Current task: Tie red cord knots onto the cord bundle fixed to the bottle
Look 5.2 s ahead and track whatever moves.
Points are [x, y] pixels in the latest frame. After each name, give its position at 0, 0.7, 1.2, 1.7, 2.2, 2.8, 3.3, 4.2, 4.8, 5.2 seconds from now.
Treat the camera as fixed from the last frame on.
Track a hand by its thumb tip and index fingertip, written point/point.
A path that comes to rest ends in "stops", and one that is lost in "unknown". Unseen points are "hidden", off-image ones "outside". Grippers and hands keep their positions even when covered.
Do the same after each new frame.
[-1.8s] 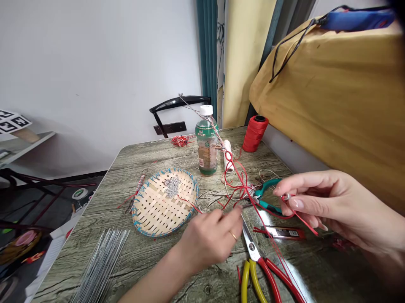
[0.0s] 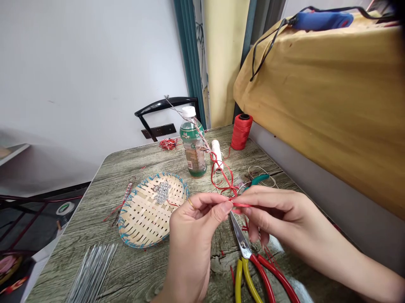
red knotting cord: [233, 200] [239, 202] [234, 199] [234, 199] [233, 195] [235, 196] [238, 195] stops
small silver bead: hidden hidden hidden [241, 199] [241, 194] [244, 192] [247, 192] [246, 195] stops
left hand: [231, 203]/[226, 197] [234, 207]/[235, 206] [232, 204]/[230, 201] [225, 201]/[225, 198] [222, 209]/[229, 189] [231, 212]/[237, 216] [239, 211]/[229, 242] [236, 208]/[229, 244] [240, 204]/[232, 242] [244, 204]/[241, 236]
right hand: [244, 212]/[226, 203] [244, 219]/[234, 185] [250, 222]/[235, 210] [247, 207]/[247, 219] [246, 201]/[245, 214] [247, 200]/[247, 212] [254, 202]/[253, 209] [253, 204]/[250, 210] [253, 206]/[249, 210] [253, 207]/[247, 208]

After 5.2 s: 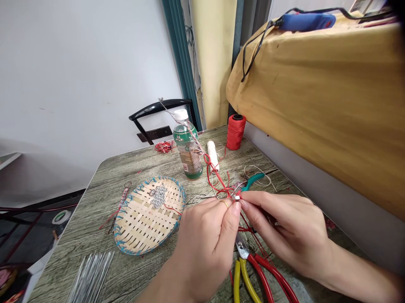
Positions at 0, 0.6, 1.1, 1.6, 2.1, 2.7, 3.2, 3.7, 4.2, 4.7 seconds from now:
red knotting cord: [230, 194] [230, 193] [233, 198] [232, 205] [234, 208] [230, 209] [237, 207] [237, 205] [237, 210] [234, 206]
small silver bead: [237, 198] [222, 190] [236, 205] [240, 209] [249, 204] [240, 218] [237, 215] hidden hidden hidden
left hand: [236, 205]/[233, 237] [227, 192]/[230, 226] [238, 207]/[237, 224] [238, 213]/[223, 217] [227, 227]/[221, 218] [230, 216]/[230, 218] [204, 237]/[205, 242] [210, 252]/[210, 264] [243, 224]/[236, 223] [228, 214]/[226, 219]
right hand: [245, 207]/[239, 209] [247, 206]/[232, 189] [238, 202]/[232, 208] [239, 203]/[233, 209] [247, 200]/[242, 204] [242, 210]/[237, 218] [268, 176]/[258, 180] [274, 178]/[265, 182] [245, 211]/[237, 208] [243, 203]/[241, 207]

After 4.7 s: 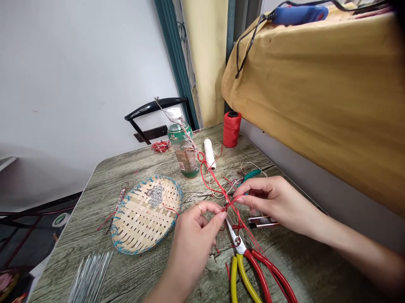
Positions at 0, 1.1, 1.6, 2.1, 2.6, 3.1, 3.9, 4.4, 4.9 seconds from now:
red knotting cord: [229, 203] [220, 185] [227, 199] [223, 190] [216, 179] [222, 184] stops
left hand: [224, 211]/[221, 216] [197, 177]/[191, 173] [225, 221]/[226, 215] [214, 196]/[210, 193] [208, 165]/[208, 167] stops
right hand: [238, 199]/[236, 203] [231, 164]/[223, 156] [253, 213]/[234, 210] [240, 184]/[239, 187] [225, 156]/[225, 156] [235, 206]/[231, 206] [231, 197]/[235, 200] [226, 199]/[234, 203] [226, 202]/[230, 202]

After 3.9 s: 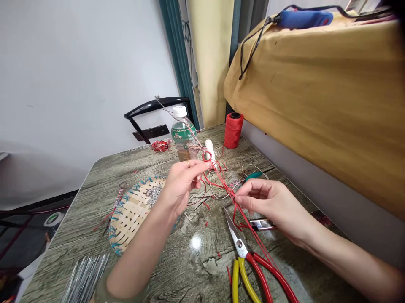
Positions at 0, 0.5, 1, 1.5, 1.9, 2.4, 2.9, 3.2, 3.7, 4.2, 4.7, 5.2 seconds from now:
red knotting cord: [226, 187] [224, 187] [225, 188] [228, 196] [227, 197] [223, 191] [220, 185] [219, 185] [220, 183] [213, 176] [211, 171] [210, 172]
left hand: [213, 163]/[210, 169] [212, 163]/[211, 169] [211, 165]/[208, 167] [229, 212]/[220, 209] [218, 207]/[217, 208] [200, 202]/[198, 202] [192, 205]/[190, 205] [212, 194]/[207, 193] [222, 191]/[222, 194] [203, 182]/[202, 186] [202, 167]/[205, 169] [204, 168]/[203, 172]
right hand: [235, 199]/[239, 203] [230, 202]/[237, 205] [229, 204]/[233, 205] [235, 202]/[236, 207] [236, 199]/[238, 203] [241, 179]/[243, 185] [252, 168]/[254, 172] [238, 181]/[231, 179] [224, 187]/[227, 193] [221, 173]/[224, 178] [217, 161]/[216, 169] [213, 162]/[217, 169]

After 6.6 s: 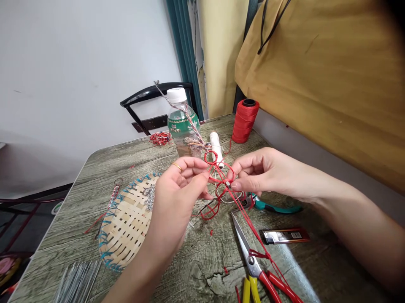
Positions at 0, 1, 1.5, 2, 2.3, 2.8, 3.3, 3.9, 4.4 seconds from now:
red knotting cord: [221, 179] [221, 171] [220, 169] [220, 170] [221, 171] [221, 170] [220, 168] [221, 170] [221, 172]
left hand: [212, 171]/[208, 167] [229, 180]/[225, 174] [216, 176]/[217, 177] [211, 180]/[210, 183] [209, 183]/[207, 185] [207, 180]/[205, 180] [199, 179]/[196, 179] [219, 179]/[215, 180] [222, 178]/[219, 176]
right hand: [230, 186]/[231, 190] [226, 176]/[228, 179] [230, 164]/[224, 167] [240, 161]/[243, 166] [240, 158]/[240, 167] [234, 173]/[234, 178] [249, 157]/[247, 159] [228, 170]/[226, 174] [223, 194]/[220, 194]

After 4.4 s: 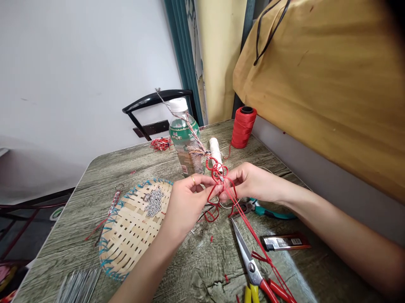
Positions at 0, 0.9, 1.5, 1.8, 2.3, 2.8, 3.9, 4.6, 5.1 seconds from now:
red knotting cord: [220, 178] [227, 193] [234, 218] [238, 218] [242, 232] [249, 263] hidden [280, 258] [253, 227]
black and orange lighter: [285, 242] [285, 242] [285, 242] [285, 242] [285, 242] [285, 242] [285, 242] [285, 242] [299, 235]
left hand: [221, 185]/[218, 182] [241, 237]/[248, 254] [249, 269]/[260, 282] [258, 277]/[267, 289] [262, 294]/outside [249, 281]/[260, 277] [206, 210]/[195, 207] [300, 276]/[305, 279] [267, 243]/[270, 234]
right hand: [223, 201]/[220, 200] [229, 204]/[237, 205] [268, 198]/[262, 199] [229, 170]/[223, 177] [259, 210]/[254, 208] outside unknown

